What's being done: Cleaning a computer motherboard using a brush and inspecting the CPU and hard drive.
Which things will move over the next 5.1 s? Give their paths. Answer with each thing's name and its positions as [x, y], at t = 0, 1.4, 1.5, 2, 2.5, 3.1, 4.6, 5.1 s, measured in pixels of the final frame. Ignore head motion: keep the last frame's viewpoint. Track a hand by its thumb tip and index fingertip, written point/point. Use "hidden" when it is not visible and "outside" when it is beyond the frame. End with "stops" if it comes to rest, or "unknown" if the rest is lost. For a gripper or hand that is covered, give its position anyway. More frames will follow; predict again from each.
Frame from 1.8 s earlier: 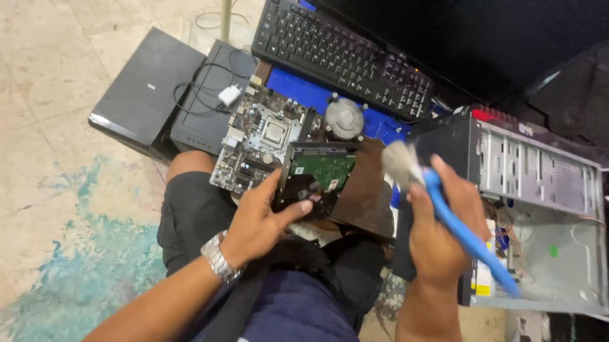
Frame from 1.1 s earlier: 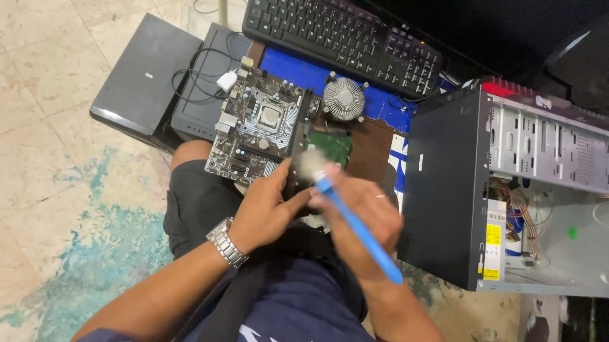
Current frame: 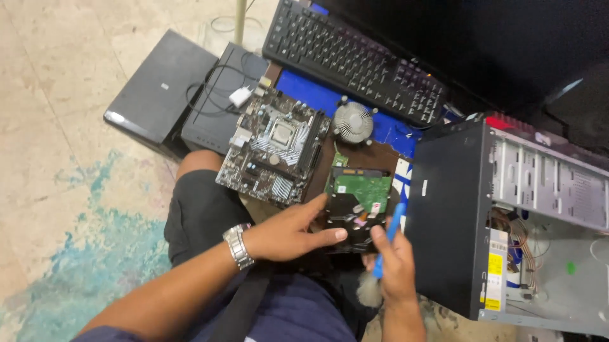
blue-handled paint brush: [383, 253] [393, 238] [392, 238] [407, 239] [422, 251] [428, 265] [433, 242] [404, 154]
hard drive with green circuit board: [357, 209] [397, 196] stops
motherboard: [274, 147] [267, 149] [260, 143] [258, 93] [314, 134] [305, 134] [334, 156] [317, 153]
square CPU chip: [282, 134] [282, 134] [274, 128] [271, 94] [315, 133] [316, 142] [346, 155] [329, 145]
left hand: [343, 234]/[347, 207] [252, 140]/[239, 118] [239, 141]/[228, 117] [239, 162]/[219, 111] [261, 198]/[258, 130] [273, 205]/[258, 146] [290, 209]/[281, 128] [266, 192]/[260, 126]
right hand: [374, 228]/[365, 223] [387, 217]/[398, 208] [387, 217]/[400, 206] [407, 215]/[421, 195] [424, 220]/[428, 202] [429, 234]/[426, 215] [409, 209]/[426, 186] [387, 155]/[416, 138]

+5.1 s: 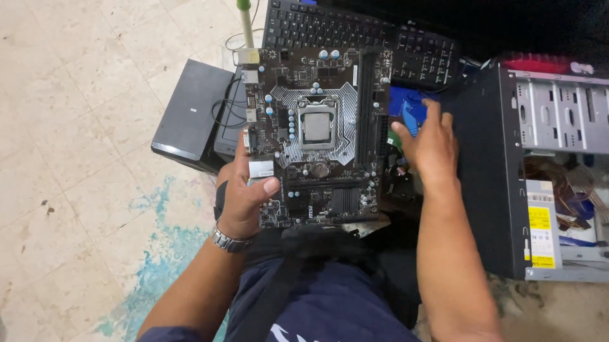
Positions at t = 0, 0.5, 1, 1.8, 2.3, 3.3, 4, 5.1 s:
blue-handled paint brush: [410, 122] [426, 142] stops
motherboard: [317, 139] [341, 146] [348, 144] [347, 156] [350, 160] [330, 160] [332, 139] [387, 167]
square CPU chip: [317, 126] [343, 134] [349, 130] [350, 136] [355, 142] [352, 137] outside outside
left hand: [270, 181]/[257, 125] [310, 185]/[293, 129] [315, 176]/[300, 127] [323, 180]/[313, 140] [325, 183]/[318, 142] [329, 184]/[314, 142] [272, 159]/[287, 105] [301, 185]/[319, 131]
right hand: [396, 127]/[425, 103] [365, 146]/[422, 82] [390, 134]/[404, 134] [379, 122]/[376, 116] [379, 118]/[372, 107] [340, 144]/[354, 129] [589, 233]/[605, 205] outside

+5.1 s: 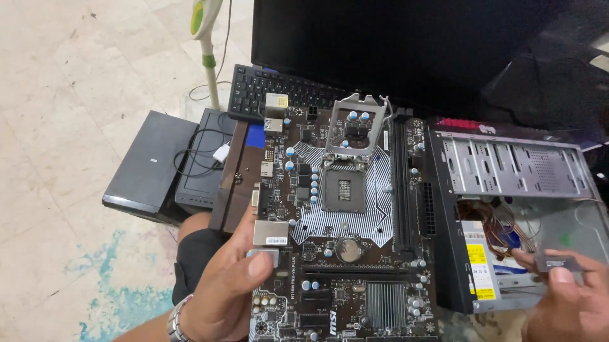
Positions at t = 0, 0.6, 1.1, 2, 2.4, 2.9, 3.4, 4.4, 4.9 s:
motherboard: [343, 223] [338, 228] [354, 263] [330, 226] [313, 197] [320, 197] [321, 201] [330, 202] [339, 208]
square CPU chip: [559, 262] [550, 264] [553, 272] [543, 238] [439, 155] [481, 154] [490, 199] [457, 243] [364, 191]
left hand: [266, 247]/[282, 189] [253, 245]/[289, 187] [254, 266]/[254, 224] [267, 254]/[262, 192] [277, 217]/[258, 167] [283, 202]/[284, 161] [269, 201]/[279, 179] [282, 208]/[294, 180] [299, 210]/[304, 173]
right hand: [554, 268]/[542, 252] [547, 268]/[529, 268] [545, 270]/[545, 262] [542, 246]/[591, 218] [455, 164]/[448, 134] [510, 166]/[486, 133] [484, 227]/[487, 171] [462, 270]/[448, 216] [362, 204]/[365, 174]

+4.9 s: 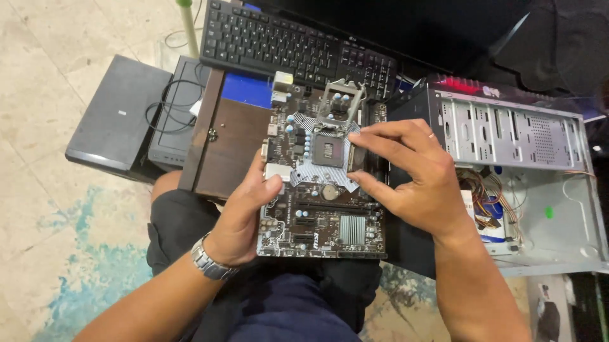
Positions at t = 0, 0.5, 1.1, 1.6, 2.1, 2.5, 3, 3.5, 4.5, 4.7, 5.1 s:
motherboard: [324, 176] [313, 194] [304, 204] [305, 200] [307, 199] [310, 197] [313, 190] [305, 183] [301, 183] [306, 188] [302, 183]
square CPU chip: [354, 158] [337, 164] [320, 174] [320, 171] [320, 172] [323, 170] [322, 167] [309, 163] [304, 164] [310, 170] [306, 165]
left hand: [277, 178]/[285, 134] [277, 201]/[289, 155] [274, 211]/[282, 160] [276, 208]/[284, 158] [276, 205]/[281, 156] [280, 201]/[289, 159] [277, 194]/[289, 152] [250, 193]/[253, 147] [250, 202]/[257, 156] [253, 205]/[261, 157] [252, 200]/[258, 152]
right hand: [351, 172]/[356, 138] [330, 180]/[338, 148] [318, 193]/[320, 159] [318, 192]/[320, 157] [319, 190]/[321, 161] [323, 189]/[324, 160] [335, 164]/[337, 142] [354, 147]/[353, 136] [348, 148]/[344, 142] [357, 136]/[355, 127] [351, 149]/[348, 141]

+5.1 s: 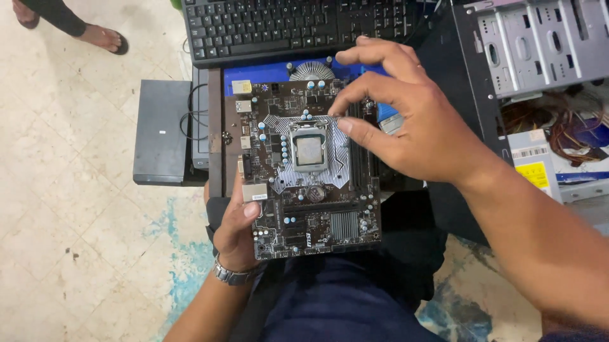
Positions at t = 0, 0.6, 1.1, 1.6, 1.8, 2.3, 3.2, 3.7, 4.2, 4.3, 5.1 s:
blue-handled paint brush: hidden hidden hidden hidden hidden hidden [374, 111] [365, 113] [422, 49] [403, 71] [391, 122]
motherboard: [308, 171] [296, 160] [290, 155] [290, 156] [293, 157] [294, 154] [287, 178] [275, 182] [286, 179] [295, 180] [322, 184]
square CPU chip: [308, 150] [298, 141] [293, 140] [294, 142] [297, 142] [301, 138] [284, 161] [273, 165] [286, 161] [297, 160] [333, 163]
left hand: [253, 204]/[257, 148] [256, 207]/[243, 144] [253, 209]/[236, 143] [257, 211]/[234, 147] [263, 212]/[238, 144] [272, 215]/[240, 147] [244, 226]/[221, 151] [233, 231]/[208, 155] [253, 227]/[231, 159] [261, 221]/[241, 153] [285, 218]/[265, 156]
right hand: [345, 123]/[337, 115] [332, 139]/[323, 102] [326, 148]/[352, 66] [320, 148]/[342, 65] [321, 156]/[350, 73] [329, 154]/[349, 74] [400, 143]/[393, 120] [354, 136]/[389, 109] [389, 72]/[405, 43] [374, 100]/[372, 40] [347, 118]/[355, 108]

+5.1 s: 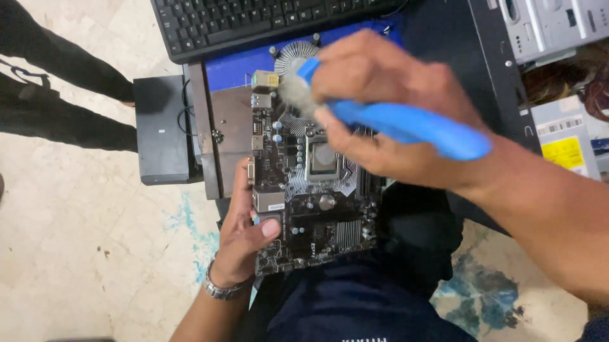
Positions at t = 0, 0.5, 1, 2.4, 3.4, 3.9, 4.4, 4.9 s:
blue-handled paint brush: [376, 114] outside [426, 113] [440, 30] [412, 46] [364, 148] [447, 133] [540, 37]
motherboard: [314, 181] [324, 217] [305, 194] [274, 136] [298, 137] [298, 158] [300, 156] [294, 158]
square CPU chip: [324, 157] [326, 194] [310, 174] [280, 142] [303, 138] [308, 144] [303, 146] [299, 147]
left hand: [274, 224]/[250, 155] [237, 265]/[256, 171] [241, 251]/[246, 164] [266, 223]/[233, 137] [300, 198]/[265, 151] [290, 199]/[264, 162] [283, 200]/[260, 161] [280, 204]/[258, 165]
right hand: [323, 113]/[329, 101] [517, 13]/outside [386, 130]/[378, 84] [411, 60]/[382, 49] [393, 76]/[386, 91] [310, 129]/[303, 115] [360, 113]/[361, 99] [436, 27]/[460, 1]

